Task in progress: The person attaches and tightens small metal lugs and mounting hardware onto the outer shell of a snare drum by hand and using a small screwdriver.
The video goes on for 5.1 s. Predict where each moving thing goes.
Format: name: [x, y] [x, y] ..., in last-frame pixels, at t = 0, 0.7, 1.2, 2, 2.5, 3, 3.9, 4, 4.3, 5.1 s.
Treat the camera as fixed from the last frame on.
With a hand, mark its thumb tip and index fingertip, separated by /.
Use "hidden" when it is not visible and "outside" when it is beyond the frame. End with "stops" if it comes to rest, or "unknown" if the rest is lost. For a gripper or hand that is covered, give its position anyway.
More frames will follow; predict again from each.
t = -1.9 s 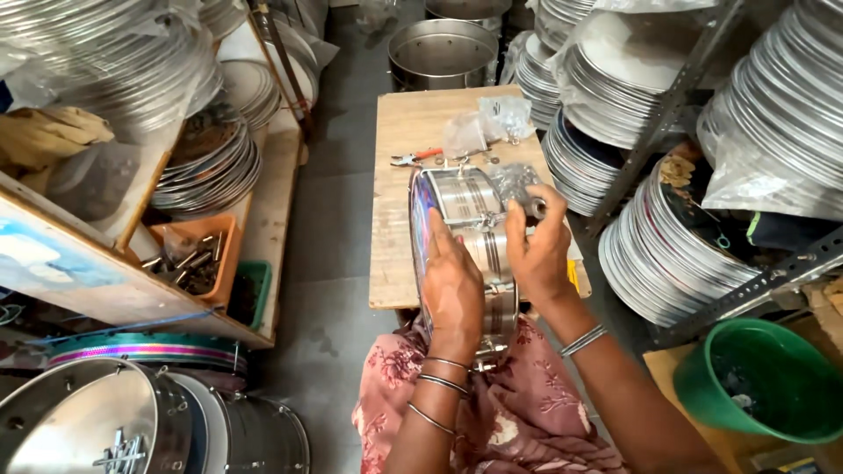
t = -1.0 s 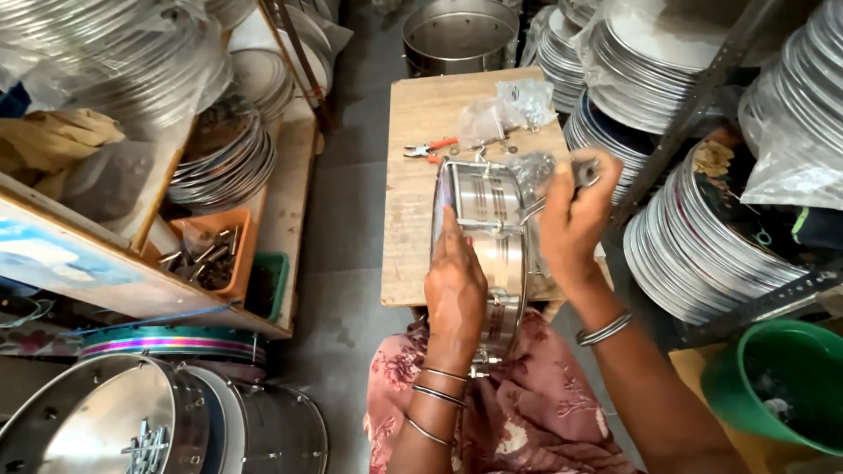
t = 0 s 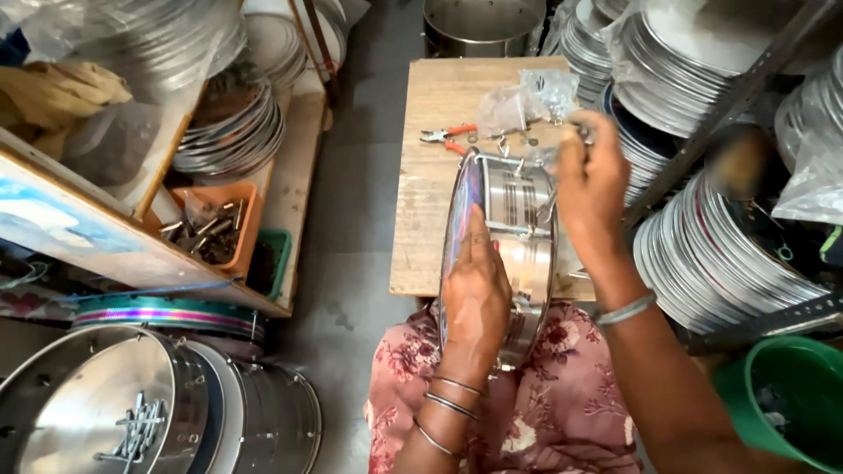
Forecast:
steel snare drum: [503, 257] [495, 253] [497, 251] [494, 248] [493, 260] [491, 249] [490, 243] [493, 245] [494, 252] [486, 249]
metal wrench: [564, 174] [553, 188] [563, 167] [542, 183] [545, 150] [540, 228] [534, 183] [529, 168] [524, 165] [534, 204]
left hand: [494, 249]/[469, 206] [483, 236]/[457, 195] [477, 229]/[451, 190] [474, 224]/[446, 187] [473, 232]/[446, 194] [470, 226]/[440, 188] [471, 222]/[440, 186] [473, 225]/[443, 188] [475, 229]/[448, 193] [466, 226]/[436, 190]
right hand: [564, 139]/[564, 124] [557, 175]/[564, 155] [582, 137]/[584, 122] [545, 166]/[553, 145] [555, 116]/[561, 99] [546, 217]/[562, 201] [538, 170]/[549, 156] [534, 140]/[536, 127] [532, 138]/[536, 113] [532, 201]/[541, 184]

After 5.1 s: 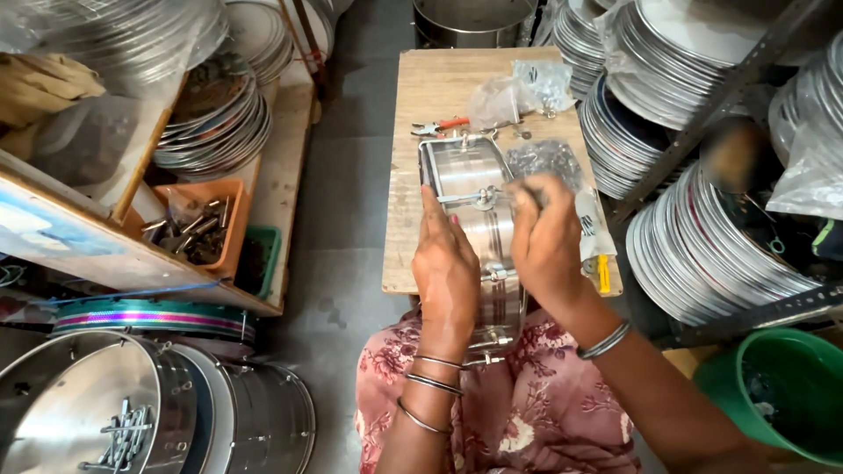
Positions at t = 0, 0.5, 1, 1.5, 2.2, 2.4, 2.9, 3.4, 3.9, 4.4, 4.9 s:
metal wrench: [523, 195] [514, 161] [518, 163] [533, 148] [552, 177] [538, 187] [534, 167] [550, 158] [559, 216] [556, 199] [521, 160]
left hand: [454, 219]/[422, 182] [467, 231]/[441, 193] [466, 232]/[441, 193] [470, 220]/[447, 181] [469, 210]/[443, 174] [468, 211]/[442, 174] [479, 219]/[450, 180] stops
right hand: [521, 192]/[530, 174] [516, 140]/[513, 130] [524, 136]/[521, 130] [533, 113]/[531, 111] [562, 173]/[572, 161] [548, 181]/[556, 170] [533, 153]/[526, 136] [555, 125]/[537, 119] [555, 213]/[552, 194] [553, 198]/[543, 184] [525, 148]/[519, 144]

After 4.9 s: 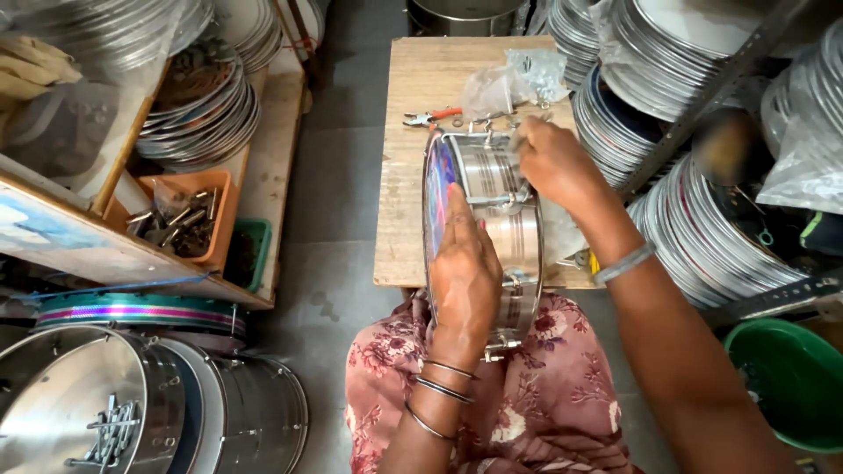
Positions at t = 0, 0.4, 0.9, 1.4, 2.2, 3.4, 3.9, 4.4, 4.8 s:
metal wrench: [522, 159] [559, 153] [554, 221] [527, 161] [560, 192] [556, 164] [561, 209] [559, 188] [545, 147]
right hand: [526, 147]/[520, 143] [569, 127]/[552, 123] [544, 214]/[534, 200] [532, 151]/[523, 146] [565, 174]/[553, 171] [553, 136]/[540, 138] [542, 199]/[533, 190] [533, 181]/[536, 166] [520, 147]/[526, 140]

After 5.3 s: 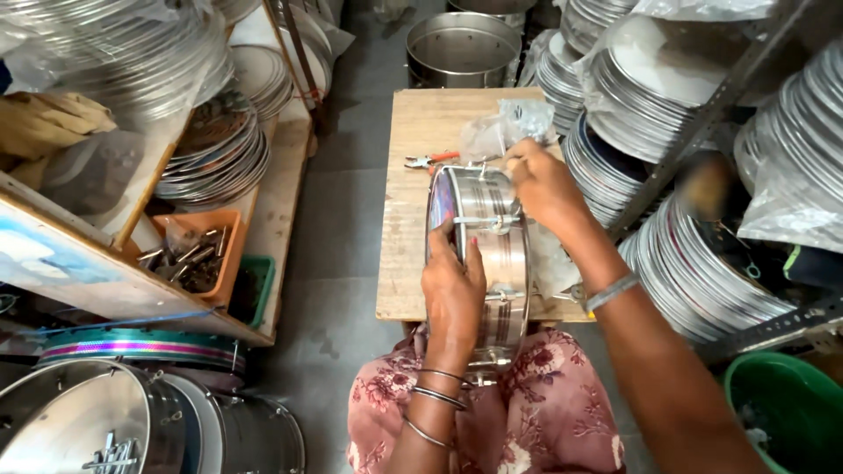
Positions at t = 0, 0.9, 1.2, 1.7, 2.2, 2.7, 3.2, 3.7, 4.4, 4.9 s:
steel snare drum: [479, 269] [476, 259] [475, 253] [475, 249] [475, 249] [476, 250] [477, 256] [483, 263] [493, 288] [507, 294]
metal wrench: [516, 182] [551, 226] [549, 222] [546, 199] [538, 181] [538, 180] [533, 175] [534, 181] [548, 195] [554, 207]
left hand: [470, 244]/[446, 222] [472, 234]/[446, 212] [471, 234]/[447, 211] [470, 229]/[444, 207] [469, 229]/[439, 206] [468, 229]/[439, 205] [469, 232]/[441, 207] [476, 239]/[452, 215] [495, 257]/[473, 229] [499, 268]/[478, 236]
right hand: [514, 163]/[512, 161] [529, 216]/[523, 206] [528, 210]/[524, 202] [525, 190]/[519, 187] [515, 177]/[508, 175] [514, 179]/[507, 177] [514, 179]/[509, 177] [519, 185]/[513, 190] [529, 199]/[521, 202] [539, 204]/[529, 202]

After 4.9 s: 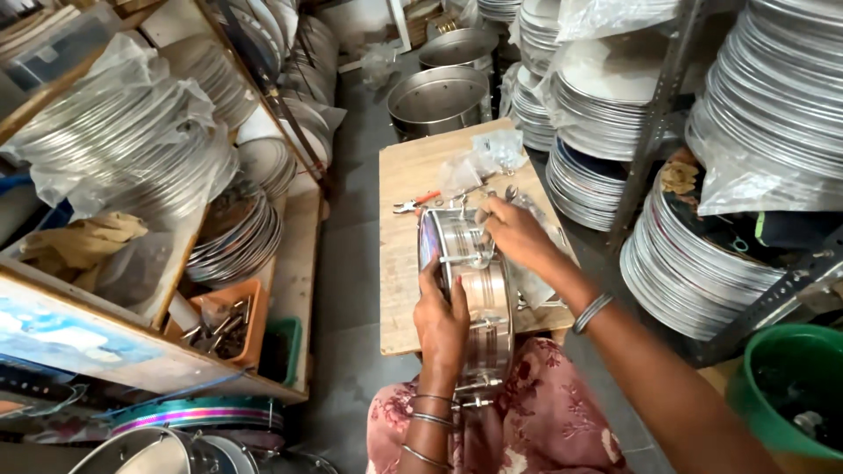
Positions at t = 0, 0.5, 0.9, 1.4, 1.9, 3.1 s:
steel snare drum: [468, 303] [466, 306] [463, 314] [460, 309] [441, 282] [428, 277]
metal wrench: [502, 221] [485, 226] [476, 218] [463, 217] [439, 200] [454, 225]
left hand: [456, 281]/[433, 258] [454, 304]/[428, 273] [453, 327]/[427, 303] [451, 325]/[426, 298] [427, 301]/[407, 278] [409, 242]/[374, 223]
right hand: [488, 222]/[481, 221] [504, 212]/[496, 210] [457, 236]/[454, 228] [450, 239]/[451, 236] [425, 216]/[429, 215] [432, 258]/[430, 247]

